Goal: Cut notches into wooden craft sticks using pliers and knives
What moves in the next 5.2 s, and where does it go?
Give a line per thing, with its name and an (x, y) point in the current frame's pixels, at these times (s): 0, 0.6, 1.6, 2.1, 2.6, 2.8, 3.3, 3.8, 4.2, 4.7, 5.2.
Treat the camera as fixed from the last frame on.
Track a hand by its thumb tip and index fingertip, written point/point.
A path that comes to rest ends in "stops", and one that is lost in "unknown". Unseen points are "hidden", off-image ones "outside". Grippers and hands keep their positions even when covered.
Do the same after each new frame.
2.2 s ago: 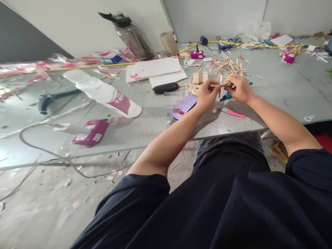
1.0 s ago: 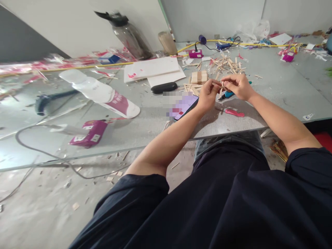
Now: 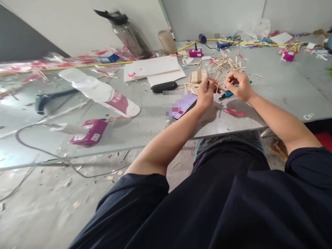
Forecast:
left hand: (214, 79)/(216, 85) (215, 80)/(217, 86) (219, 77)/(217, 85) (218, 78)/(216, 86) (219, 81)/(213, 84) (218, 82)/(211, 81) (217, 83)/(219, 88) (217, 85)/(216, 87) (218, 89)/(217, 86) (217, 88)/(214, 84) (210, 83)/(210, 83)
right hand: (221, 84)/(226, 84) (224, 77)/(227, 84) (224, 80)/(228, 86) (222, 87)/(225, 91) (220, 87)/(221, 82) (216, 96)/(217, 85) (220, 88)/(221, 90) (223, 89)/(224, 90) (221, 91)/(225, 91) (218, 92)/(218, 94) (224, 83)/(224, 84)

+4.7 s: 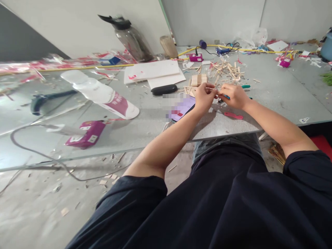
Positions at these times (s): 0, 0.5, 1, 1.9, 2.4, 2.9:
notched wooden craft stick: (217, 93) (221, 90) (230, 77) (223, 72) (232, 70) hidden
teal-handled pliers: (245, 86) (245, 86) (245, 86) (245, 86) (245, 86) (238, 92)
left hand: (216, 91)/(214, 88) (209, 87)/(210, 87) (208, 86)/(208, 85) (212, 87)/(210, 86) (214, 90)/(212, 88) (206, 87)/(205, 84)
right hand: (218, 96)/(218, 97) (223, 87)/(223, 88) (232, 75)/(231, 77) (222, 74)/(225, 69) (231, 74)/(232, 72) (232, 101)/(230, 91)

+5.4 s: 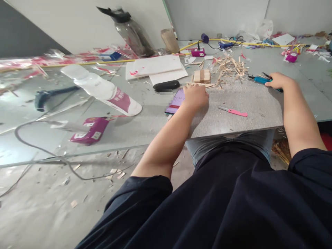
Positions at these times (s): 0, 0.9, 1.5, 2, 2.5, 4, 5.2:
pink-handled knife: (233, 111) (233, 111) (233, 111) (236, 101) (239, 93) (245, 94) (261, 86)
left hand: (206, 94)/(205, 91) (213, 90)/(213, 90) (209, 82)/(212, 81) (206, 84)/(209, 81) unknown
right hand: (264, 85)/(267, 82) (262, 75)/(267, 72) (230, 107)/(235, 101) (236, 107)/(237, 102) (236, 97)/(238, 94) (241, 97)/(244, 94) (253, 87)/(258, 87)

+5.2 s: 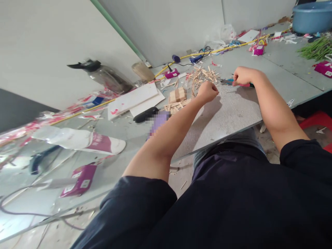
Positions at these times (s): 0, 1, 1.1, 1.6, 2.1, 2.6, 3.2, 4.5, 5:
pink-handled knife: (236, 84) (235, 74) (233, 78) (227, 95) (227, 92) (225, 93) (225, 93) (219, 93) (212, 85)
flat wooden craft stick: hidden hidden hidden (205, 116) (205, 116) (205, 116) (211, 118) (188, 108) (190, 98)
flat wooden craft stick: (182, 129) (182, 129) (182, 129) (182, 129) (184, 127) (185, 110) hidden hidden hidden
right hand: (231, 88)/(236, 86) (233, 80)/(237, 79) (230, 83)/(235, 81) (224, 99)/(228, 95) (222, 98)/(227, 94) (222, 97)/(226, 93) (221, 97)/(225, 94) (214, 95)/(219, 94) (205, 85)/(213, 90)

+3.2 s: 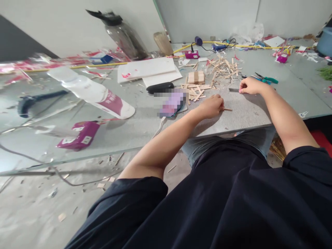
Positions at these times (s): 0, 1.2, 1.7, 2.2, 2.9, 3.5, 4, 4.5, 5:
pink-handled knife: (240, 91) (235, 89) (233, 79) (228, 87) (224, 93) stops
flat wooden craft stick: (225, 109) (204, 95) (211, 85) (218, 98) stops
left hand: (221, 108)/(223, 108) (202, 94)/(203, 94) (212, 88)/(215, 84) (214, 98)/(214, 102) (212, 98)/(211, 102) stops
right hand: (236, 94)/(240, 92) (231, 90)/(235, 90) (228, 77)/(232, 85) (223, 88)/(227, 93) (224, 93)/(225, 92) stops

